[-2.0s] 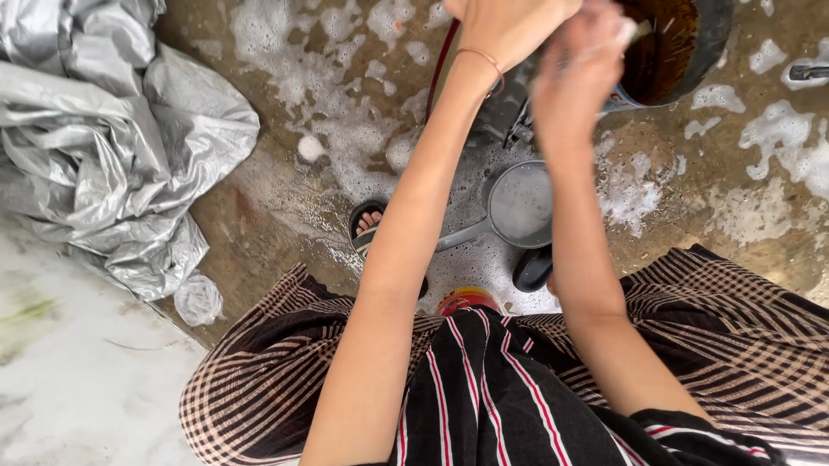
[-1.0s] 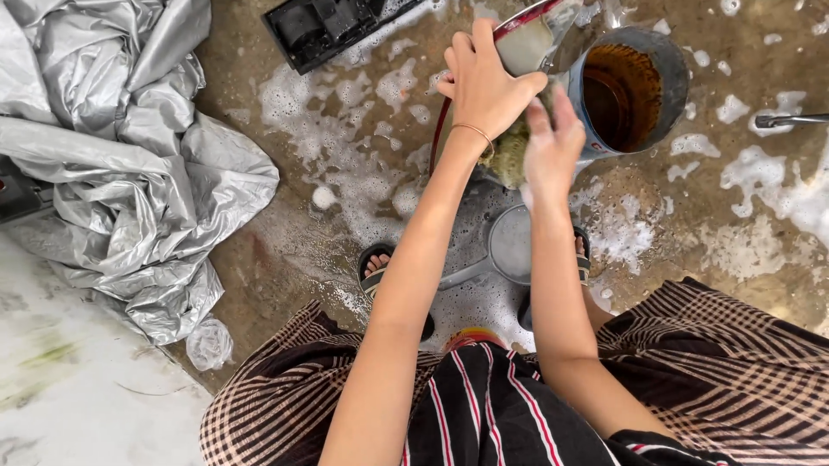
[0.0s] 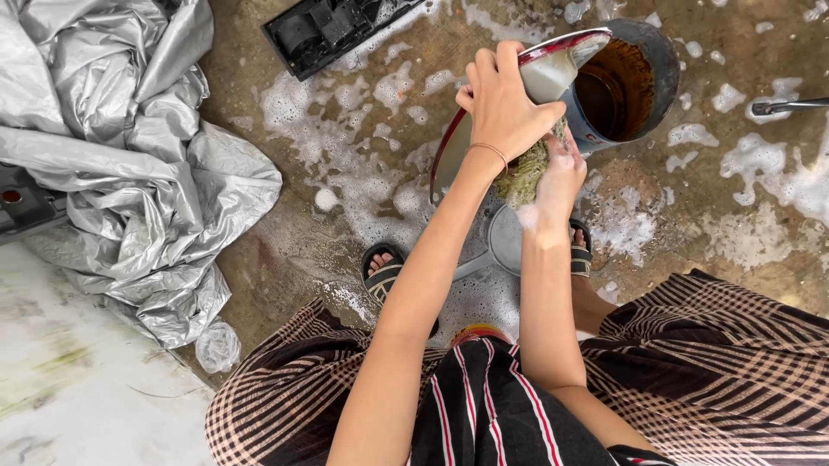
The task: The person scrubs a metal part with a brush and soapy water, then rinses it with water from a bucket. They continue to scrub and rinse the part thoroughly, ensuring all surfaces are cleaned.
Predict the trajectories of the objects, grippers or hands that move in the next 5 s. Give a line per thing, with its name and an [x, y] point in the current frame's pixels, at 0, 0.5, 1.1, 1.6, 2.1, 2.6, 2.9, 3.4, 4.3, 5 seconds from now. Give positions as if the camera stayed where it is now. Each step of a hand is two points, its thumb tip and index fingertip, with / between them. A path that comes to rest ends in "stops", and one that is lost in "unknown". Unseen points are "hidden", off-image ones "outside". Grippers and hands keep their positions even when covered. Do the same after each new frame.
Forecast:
gray lamp housing with red edge: [528, 93] [537, 98] [542, 95] [543, 115] [536, 115] [529, 119] [523, 121] [520, 129] [521, 142] [514, 145]
green mesh scrubber: [525, 175] [534, 185] [538, 178] [576, 172] [481, 211] [482, 215] [486, 210] [576, 180] [604, 120] [570, 91]
left hand: [557, 106]/[525, 61] [563, 116]/[534, 67] [553, 107]/[523, 58] [543, 100]/[516, 54] [517, 102]/[510, 48] [515, 101]/[506, 50] [513, 102]/[504, 52] [520, 103]/[511, 50] [504, 94]/[526, 50] [467, 149]/[456, 152]
right hand: [549, 134]/[558, 119] [555, 151]/[568, 129] [547, 143]/[558, 114] [621, 113]/[589, 118] [460, 176]/[464, 163] [476, 170]/[470, 165] [483, 168]/[482, 160] [618, 135]/[599, 144] [583, 105]/[596, 77] [536, 78]/[557, 61]

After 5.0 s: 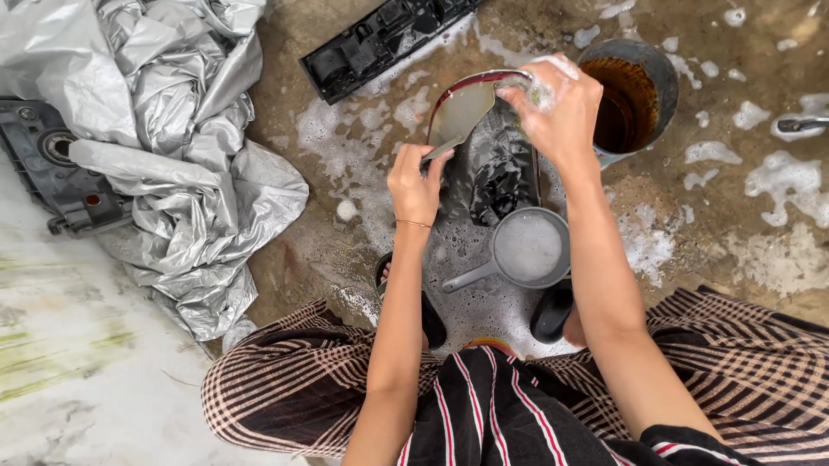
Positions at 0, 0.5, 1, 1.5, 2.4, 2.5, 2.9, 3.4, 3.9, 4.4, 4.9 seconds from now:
gray lamp housing with red edge: [487, 149] [460, 137] [452, 132] [449, 131] [442, 140] [445, 137] [448, 144] [461, 148] [460, 133] [462, 118] [468, 127]
green mesh scrubber: [528, 98] [527, 107] [543, 99] [505, 139] [473, 145] [480, 141] [498, 152] [510, 188] [508, 141] [530, 145] [551, 238]
left hand: [445, 153]/[434, 155] [437, 151]/[431, 156] [458, 152]/[447, 165] [454, 161]/[448, 166] [449, 166]/[445, 169] [452, 166]/[447, 169] [454, 171]/[451, 174] [463, 170]/[455, 175] [466, 154]/[454, 167] [432, 114]/[437, 126] [422, 91]/[420, 70]
right hand: [497, 87]/[516, 73] [499, 96]/[512, 78] [493, 107]/[511, 74] [497, 138]/[477, 135] [479, 150]/[460, 132] [485, 143]/[471, 138] [489, 140]/[488, 147] [504, 174]/[503, 185] [506, 128]/[492, 131] [521, 147]/[516, 133] [566, 199]/[555, 216]

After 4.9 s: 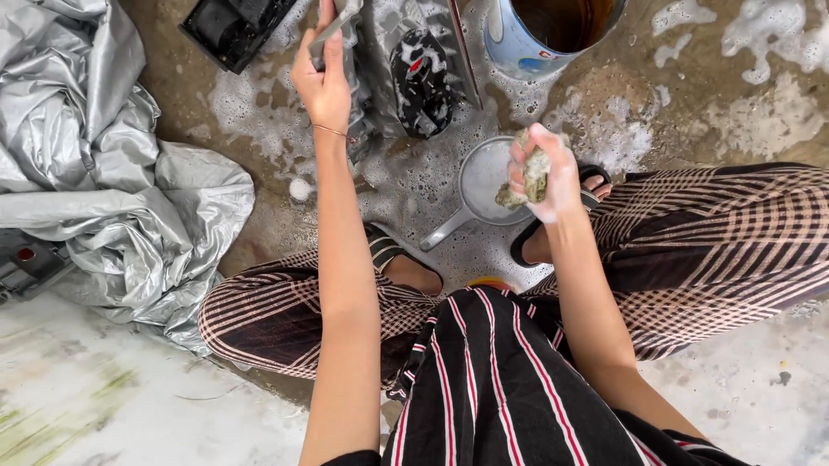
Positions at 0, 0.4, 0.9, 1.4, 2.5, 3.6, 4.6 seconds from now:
gray lamp housing with red edge: [404, 65] [403, 70] [404, 75] [401, 74] [413, 42] [363, 69] [387, 73]
green mesh scrubber: [528, 175] [522, 172] [501, 153] [509, 173] stops
left hand: [334, 33]/[324, 4] [328, 14]/[326, 46] [328, 18]/[329, 39] [325, 16]/[322, 49] [342, 44]/[351, 33] outside/[305, 25] unknown
right hand: [536, 130]/[527, 153] [529, 140]/[530, 141] [518, 141]/[516, 135] [539, 134]/[537, 127] [453, 31]/[463, 24] [421, 57]/[415, 27] [429, 46]/[434, 37]

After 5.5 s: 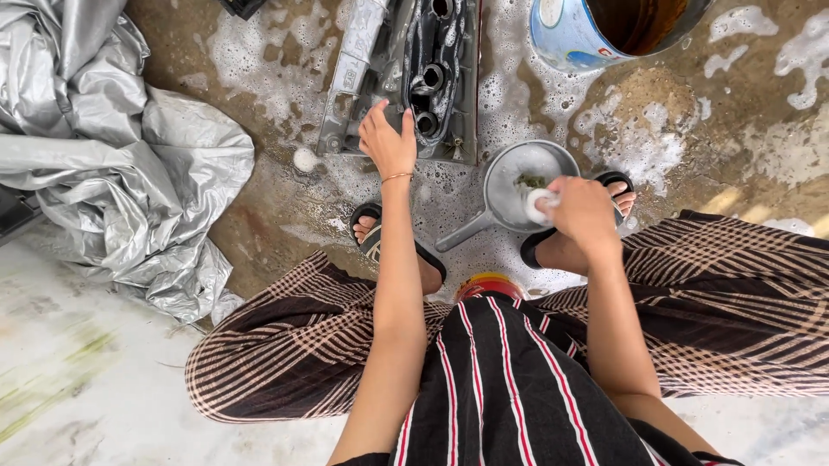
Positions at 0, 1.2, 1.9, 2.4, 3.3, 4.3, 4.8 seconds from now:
gray lamp housing with red edge: [408, 71] [404, 80] [406, 93] [399, 96] [402, 76] [400, 67] [400, 64]
green mesh scrubber: [536, 197] [547, 165] [517, 145] [512, 149] [481, 106] [477, 101] [514, 145]
left hand: [410, 113]/[387, 102] [555, 185]/[550, 150] [448, 119]/[401, 72] [458, 129]/[401, 75] [463, 120]/[392, 78] [466, 115]/[396, 74] [461, 123]/[397, 70]
right hand: [537, 204]/[550, 197] [556, 174]/[555, 161] [483, 124]/[472, 117] [472, 153]/[460, 142] [466, 134]/[469, 109] [469, 136]/[483, 123] [459, 130]/[460, 124]

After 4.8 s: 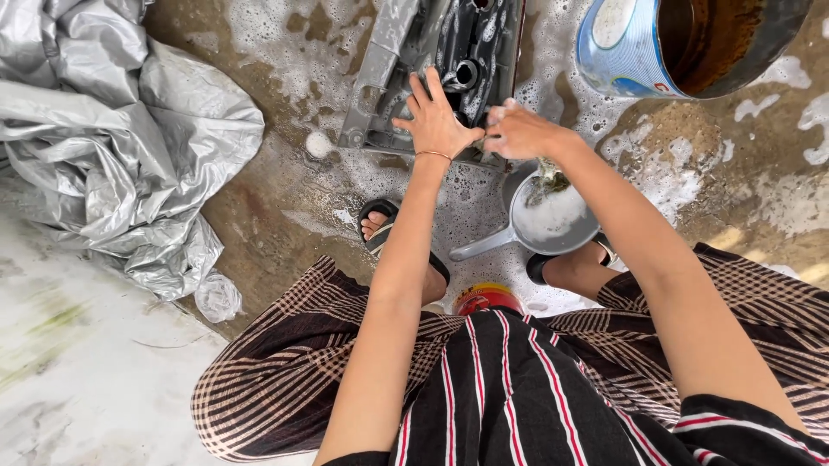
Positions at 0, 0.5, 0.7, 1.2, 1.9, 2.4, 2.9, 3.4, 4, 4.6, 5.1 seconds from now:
gray lamp housing with red edge: [438, 67] [431, 74] [430, 78] [454, 73] [461, 74] [466, 72] [467, 74] [462, 66] [467, 69] stops
green mesh scrubber: [541, 168] [543, 161] [519, 123] [572, 128] [508, 148] [516, 179] [524, 181] [517, 183] [524, 185] [525, 185] [533, 189]
left hand: [486, 134]/[429, 69] [490, 137]/[430, 72] [494, 125]/[427, 67] [502, 90]/[437, 70] [429, 108]/[402, 111] [428, 103]/[407, 109] [430, 105]/[409, 110] [428, 105]/[409, 113] [435, 108]/[417, 120] stops
right hand: [487, 144]/[486, 136] [507, 153]/[505, 147] [519, 146]/[509, 131] [588, 100]/[603, 90] [494, 154]/[499, 146] [453, 173]/[443, 163] [456, 164]/[460, 153] [461, 157]/[468, 151] [457, 171]/[461, 157] [470, 163]/[475, 155] [477, 162]/[479, 154]

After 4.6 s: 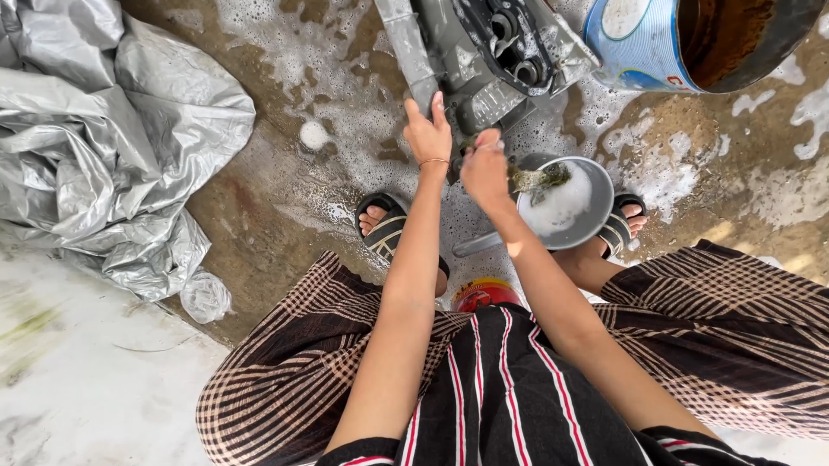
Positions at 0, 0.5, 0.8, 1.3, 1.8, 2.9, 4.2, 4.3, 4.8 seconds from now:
green mesh scrubber: [531, 176] [539, 180] [539, 176] [530, 177] [539, 177] [539, 174] [539, 176] [536, 174] [549, 188]
left hand: [441, 94]/[422, 104] [439, 95]/[424, 107] [443, 94]/[428, 108] [443, 95]/[429, 107] [445, 99]/[430, 111] stops
right hand: [475, 152]/[481, 145] [483, 152]/[484, 144] [462, 160]/[471, 149] [466, 160]/[470, 147] [482, 159]/[485, 152] [499, 136]/[517, 124] [477, 155]/[485, 150] [476, 149]/[479, 149] [532, 169]/[538, 189]

